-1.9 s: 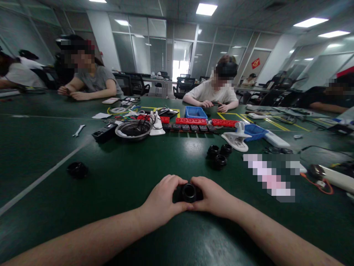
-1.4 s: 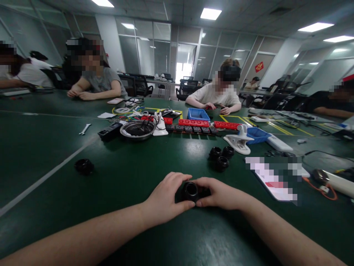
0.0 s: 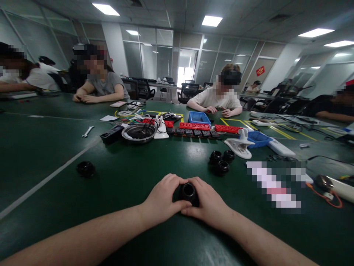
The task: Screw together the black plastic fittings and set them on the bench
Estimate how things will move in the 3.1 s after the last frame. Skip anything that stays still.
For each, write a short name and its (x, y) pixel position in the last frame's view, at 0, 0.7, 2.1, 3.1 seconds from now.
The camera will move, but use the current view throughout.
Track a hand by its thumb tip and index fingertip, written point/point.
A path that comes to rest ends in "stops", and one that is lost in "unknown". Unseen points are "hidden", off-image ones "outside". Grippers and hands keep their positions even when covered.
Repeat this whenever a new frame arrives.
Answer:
right hand: (183, 210)/(185, 187) (185, 208)/(190, 193) (191, 209)/(190, 196) (185, 204)/(192, 194)

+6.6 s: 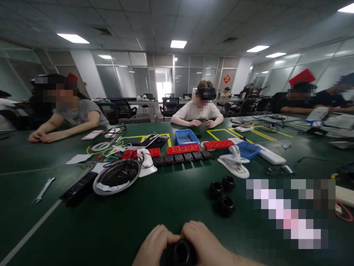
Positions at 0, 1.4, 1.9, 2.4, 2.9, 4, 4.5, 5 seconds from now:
black plastic threaded fitting: (182, 253) (182, 260) (181, 244) (177, 242) (180, 252) (181, 257) outside (182, 258)
black plastic fitting nut: (184, 258) outside (183, 251) (181, 248) (182, 261) outside outside outside
left hand: outside/(179, 247) outside/(182, 250) (181, 264)/(181, 236) (179, 259)/(176, 238) outside/(181, 245) outside/(179, 255) outside/(187, 256) outside/(180, 255)
right hand: outside/(182, 245) outside/(187, 255) outside/(173, 234) outside/(184, 241) outside/(182, 254) outside/(189, 257) outside/(182, 265) outside/(182, 257)

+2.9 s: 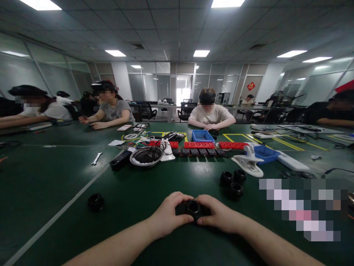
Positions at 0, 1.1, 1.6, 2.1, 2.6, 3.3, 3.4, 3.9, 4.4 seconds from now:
black plastic threaded fitting: (193, 208) (194, 212) (196, 217) (194, 213) (197, 220) (195, 214) (195, 214) (194, 210) (190, 209)
black plastic fitting nut: (194, 212) (196, 217) (198, 221) (195, 218) (198, 225) (196, 219) (196, 219) (196, 215) (195, 212)
left hand: (192, 221)/(195, 202) (194, 225)/(192, 209) (196, 231)/(199, 208) (194, 227)/(193, 209) (197, 239)/(200, 214) (193, 226)/(198, 207) (194, 227)/(198, 208) (195, 226)/(192, 204) (195, 225)/(190, 209)
right hand: (199, 225)/(194, 211) (192, 233)/(199, 215) (202, 238)/(194, 216) (192, 232)/(194, 214) (206, 239)/(195, 221) (203, 236)/(195, 216) (202, 234)/(197, 218) (194, 239)/(192, 201) (196, 216)/(196, 207)

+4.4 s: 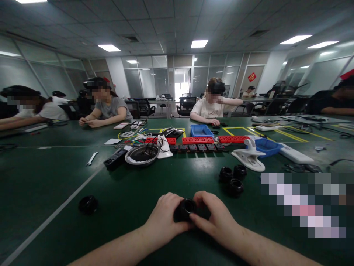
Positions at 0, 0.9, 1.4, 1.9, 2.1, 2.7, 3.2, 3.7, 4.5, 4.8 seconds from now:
black plastic threaded fitting: (186, 208) (182, 207) (182, 208) (180, 211) (182, 221) (251, 248) (251, 186) (248, 184) stops
black plastic fitting nut: (191, 211) (203, 197) (197, 205) (197, 205) (197, 205) (197, 205) (197, 205) (197, 205) (244, 250) (276, 173)
left hand: (192, 225)/(187, 208) (190, 222)/(182, 204) (189, 226)/(181, 205) (185, 233)/(181, 206) (186, 251)/(184, 216) outside/(200, 224) outside/(200, 225) outside/(199, 224) stops
right hand: (192, 216)/(193, 206) (200, 204)/(201, 191) (206, 193)/(201, 175) (228, 230)/(213, 208) (222, 244)/(212, 219) (245, 256)/(243, 240) (244, 187)/(251, 186) (245, 185)/(237, 190) (250, 259)/(232, 236) (265, 176)/(268, 167)

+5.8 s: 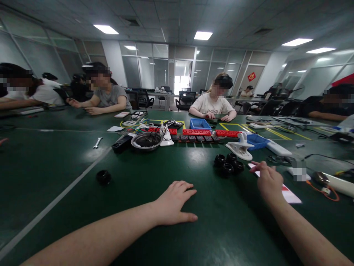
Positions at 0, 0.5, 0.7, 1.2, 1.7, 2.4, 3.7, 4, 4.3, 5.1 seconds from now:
black plastic fitting with nut: (103, 177) (103, 177) (107, 176) (117, 171) (188, 176) (189, 177) (190, 179) stops
left hand: (198, 222)/(199, 191) (193, 213)/(194, 189) (152, 158)/(149, 150) (123, 172)/(121, 167) (192, 179)/(193, 170) (193, 183)/(191, 165) (192, 184)/(195, 173) (194, 185)/(192, 176) (193, 184)/(194, 176) (192, 184)/(195, 174)
right hand: (262, 161)/(252, 171) (250, 167)/(244, 167) (240, 170)/(238, 162) (233, 178)/(226, 185) (223, 181)/(219, 194) (199, 185)/(197, 172) (195, 186)/(192, 180) (191, 187)/(194, 182) (191, 189)/(189, 178) (194, 188)/(192, 182)

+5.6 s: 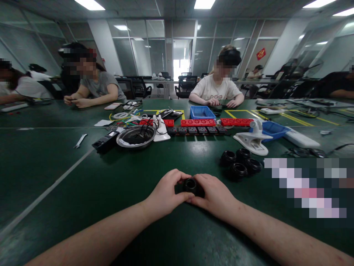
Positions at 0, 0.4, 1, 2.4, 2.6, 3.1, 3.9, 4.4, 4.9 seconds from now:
black plastic fitting with nut: (190, 185) (192, 191) (191, 190) (192, 190) stops
left hand: (191, 194)/(193, 181) (194, 202)/(197, 185) (194, 201)/(195, 183) (192, 201)/(193, 187) (194, 201)/(197, 185) (194, 202)/(193, 187) (192, 199)/(194, 185) (196, 202)/(197, 188) (193, 203)/(198, 187)
right hand: (189, 200)/(192, 188) (195, 202)/(196, 194) (194, 204)/(194, 194) (189, 205)/(194, 192) (194, 207)/(192, 193) (189, 205)/(197, 193) (190, 205)/(196, 191) (192, 207)/(198, 194) (198, 206)/(198, 197)

